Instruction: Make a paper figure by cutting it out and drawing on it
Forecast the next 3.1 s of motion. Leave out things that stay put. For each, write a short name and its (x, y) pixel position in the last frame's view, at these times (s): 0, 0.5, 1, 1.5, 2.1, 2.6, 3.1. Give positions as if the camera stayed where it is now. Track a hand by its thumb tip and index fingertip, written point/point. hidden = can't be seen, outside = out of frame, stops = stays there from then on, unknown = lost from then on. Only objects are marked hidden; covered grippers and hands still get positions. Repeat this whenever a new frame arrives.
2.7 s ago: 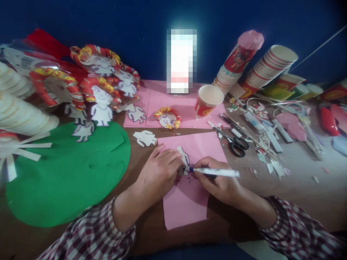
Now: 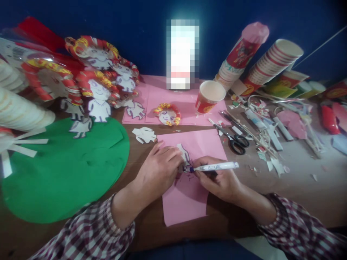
white acrylic marker with purple tip: (214, 167) (214, 167) (215, 167) (215, 166) (217, 164) (216, 164) (223, 150)
right hand: (198, 171)/(194, 171) (198, 173)/(194, 171) (198, 173)/(195, 172) (199, 172)/(197, 171) (199, 171)/(198, 171) (199, 171)/(198, 171) (212, 154)/(211, 156)

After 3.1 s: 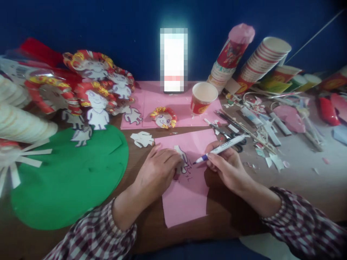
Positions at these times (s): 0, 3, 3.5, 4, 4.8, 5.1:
white acrylic marker with purple tip: (219, 149) hidden hidden (234, 143) (215, 163) (212, 165)
left hand: (172, 164)/(181, 163) (176, 165)/(177, 163) (176, 168)/(175, 166) (174, 167)/(175, 167) (171, 162)/(180, 163) (170, 163)/(180, 162)

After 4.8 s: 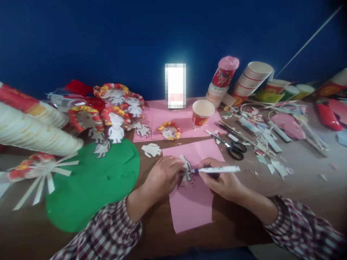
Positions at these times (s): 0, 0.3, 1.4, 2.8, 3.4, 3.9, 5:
right hand: (200, 172)/(198, 172) (198, 175)/(196, 174) (197, 176)/(194, 175) (197, 177)/(194, 176) (197, 178)/(195, 178) (197, 179)/(195, 179) (202, 171)/(199, 170)

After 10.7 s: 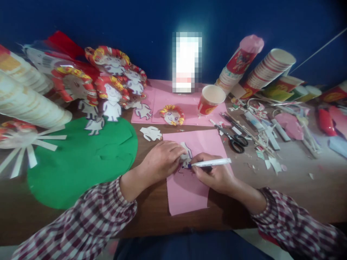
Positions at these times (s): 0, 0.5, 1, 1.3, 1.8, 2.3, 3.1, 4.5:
white acrylic marker with purple tip: (210, 163) (210, 163) (211, 163) (212, 162) (213, 161) (216, 157) (217, 163) (215, 164)
right hand: (194, 168)/(192, 168) (194, 168)/(193, 169) (195, 168)/(195, 169) (196, 168)/(196, 169) (197, 167)/(196, 167) (199, 161)/(200, 162) (199, 163)/(198, 161) (197, 163)/(196, 164)

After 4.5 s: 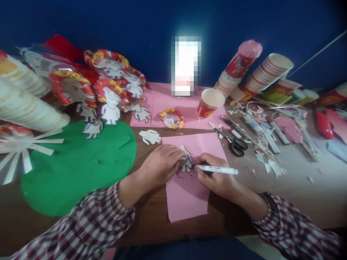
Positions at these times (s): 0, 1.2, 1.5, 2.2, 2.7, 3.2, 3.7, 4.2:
white acrylic marker with purple tip: (215, 169) (214, 169) (215, 170) (215, 170) (215, 170) (215, 168) (215, 169) (221, 159)
right hand: (197, 167)/(196, 168) (197, 169)/(196, 169) (197, 170)/(197, 171) (197, 171)/(198, 173) (197, 172)/(198, 173) (197, 170)/(197, 172) (197, 171)/(197, 172) (206, 159)/(206, 162)

